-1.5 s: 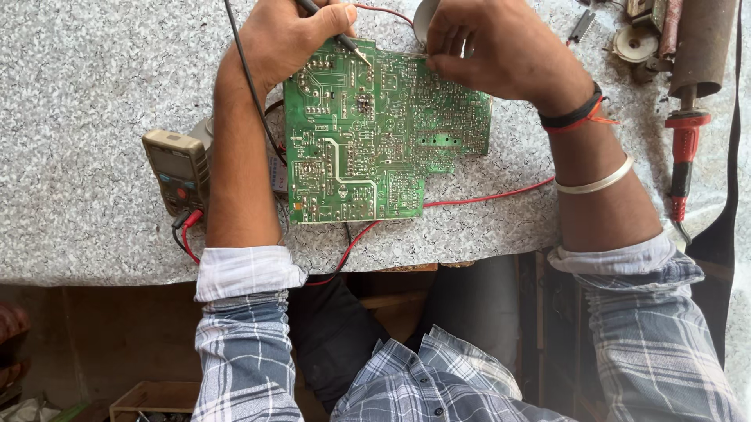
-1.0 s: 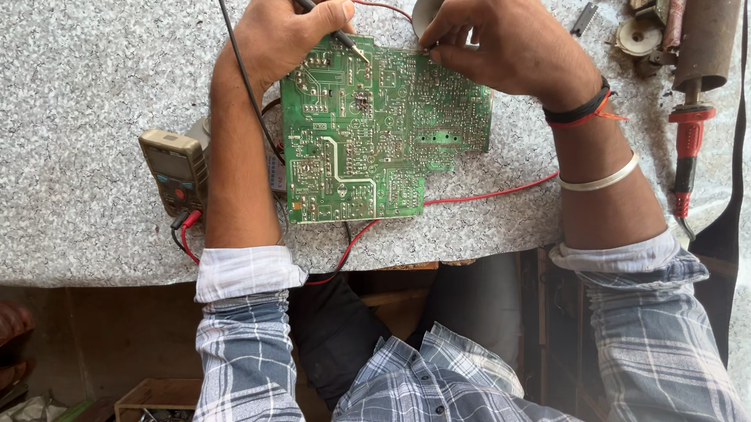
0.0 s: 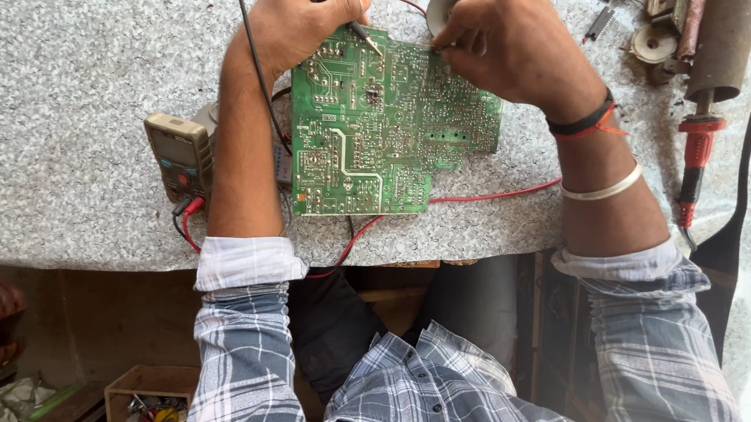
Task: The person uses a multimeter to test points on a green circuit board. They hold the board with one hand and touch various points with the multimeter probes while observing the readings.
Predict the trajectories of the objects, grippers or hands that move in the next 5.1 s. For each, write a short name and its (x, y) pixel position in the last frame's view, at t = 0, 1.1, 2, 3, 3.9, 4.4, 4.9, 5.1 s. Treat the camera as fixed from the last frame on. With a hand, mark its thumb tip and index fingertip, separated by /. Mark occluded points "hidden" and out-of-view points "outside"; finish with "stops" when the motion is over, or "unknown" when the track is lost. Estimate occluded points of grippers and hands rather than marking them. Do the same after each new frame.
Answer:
black multimeter probe: (353, 26) outside (316, 6) stops
green circuit board: (385, 123) (383, 140) (384, 148) stops
left hand: (362, 5)/(361, 12) (364, 16)/(357, 35) (366, 22)/(360, 41) (364, 22)/(356, 42) (368, 27)/(361, 46) (369, 25)/(360, 44) stops
right hand: (446, 54)/(446, 47) (444, 63)/(443, 52) (444, 69)/(444, 60) (452, 75)/(442, 66) (449, 76)/(436, 72) (446, 67)/(441, 61) (442, 63)/(442, 57) (435, 62)/(442, 54)

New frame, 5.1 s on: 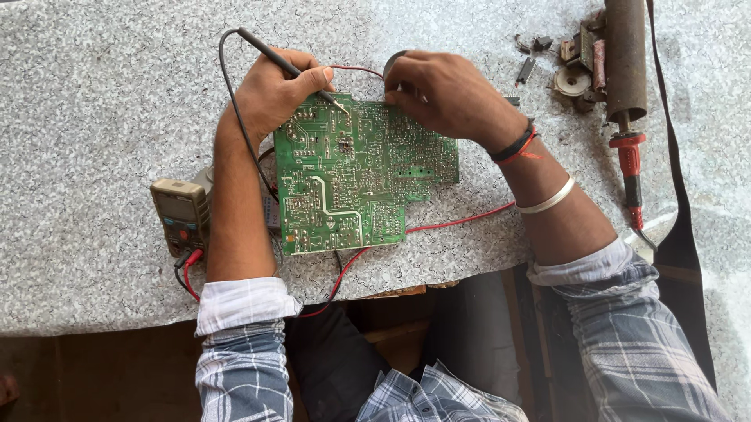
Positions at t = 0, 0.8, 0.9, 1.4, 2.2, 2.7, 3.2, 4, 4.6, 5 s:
right hand: (387, 97)/(393, 91) (384, 99)/(396, 95) (387, 100)/(398, 96) (387, 103)/(391, 97) (396, 102)/(394, 96) (393, 103)/(396, 97) (392, 106)/(392, 100) (390, 102)/(374, 78) (390, 101)/(379, 87) (389, 105)/(381, 93)

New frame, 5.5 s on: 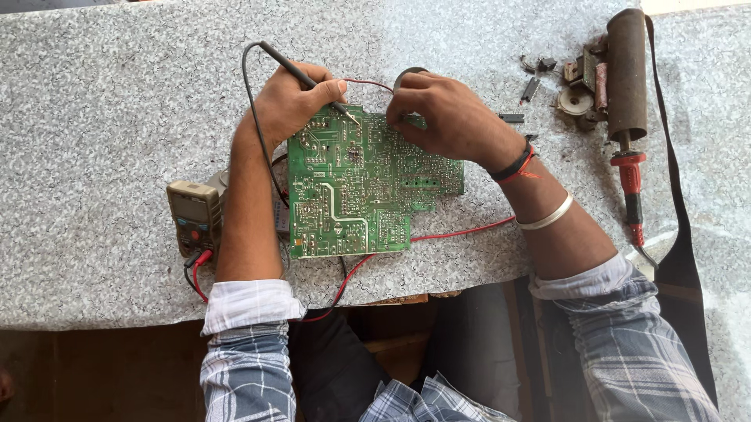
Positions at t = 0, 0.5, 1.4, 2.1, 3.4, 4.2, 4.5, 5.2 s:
right hand: (394, 127)/(395, 120) (397, 126)/(401, 122) (400, 133)/(403, 125) (401, 131)/(400, 126) (398, 147)/(387, 125) (396, 142)/(387, 124) (393, 137)/(385, 124) (404, 136)/(391, 121)

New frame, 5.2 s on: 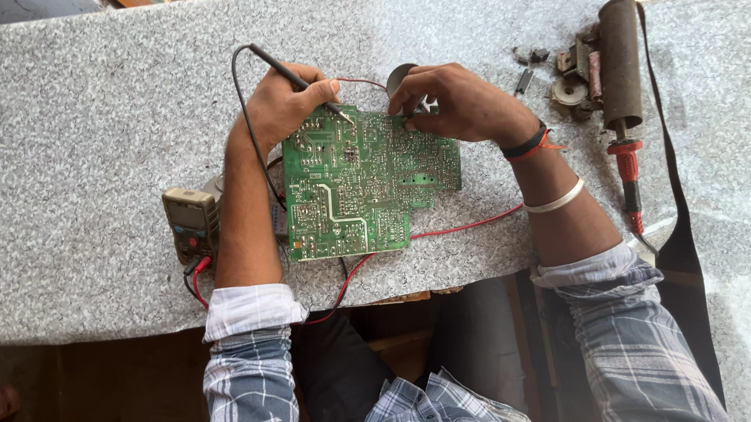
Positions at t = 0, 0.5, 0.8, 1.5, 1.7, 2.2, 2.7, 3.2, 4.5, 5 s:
right hand: (407, 126)/(393, 112) (406, 112)/(390, 104) (405, 106)/(391, 91) (405, 115)/(394, 97) (404, 115)/(393, 97) (409, 121)/(396, 112) (407, 119)/(391, 105) (403, 120)/(391, 102) (415, 124)/(402, 110) (413, 126)/(408, 117)

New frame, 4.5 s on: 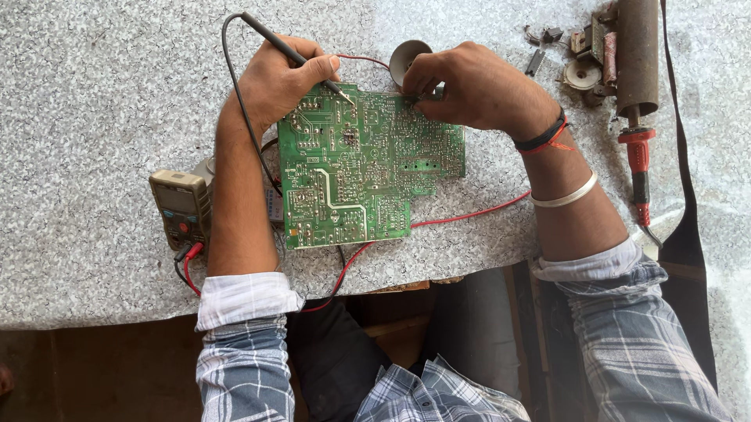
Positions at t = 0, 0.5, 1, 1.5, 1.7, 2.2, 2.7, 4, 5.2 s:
right hand: (421, 106)/(408, 91) (419, 108)/(414, 98) (419, 108)/(420, 100) (418, 111)/(419, 103) (421, 112)/(422, 103) (418, 105)/(417, 100) (418, 103)/(412, 92) (419, 113)/(425, 107) (424, 104)/(418, 95)

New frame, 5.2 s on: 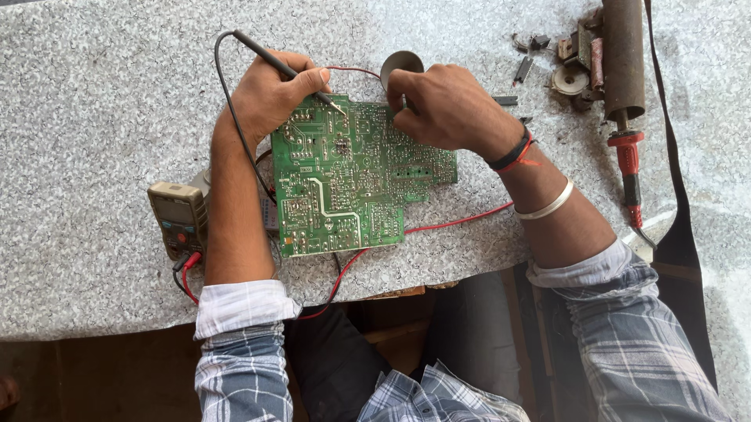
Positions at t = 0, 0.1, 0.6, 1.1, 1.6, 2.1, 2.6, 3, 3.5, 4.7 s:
right hand: (407, 115)/(402, 106) (406, 98)/(407, 93) (403, 96)/(398, 88) (398, 103)/(390, 98) (398, 107)/(394, 96) (395, 108)/(394, 99) (396, 108)/(393, 99) (401, 110)/(400, 101) stops

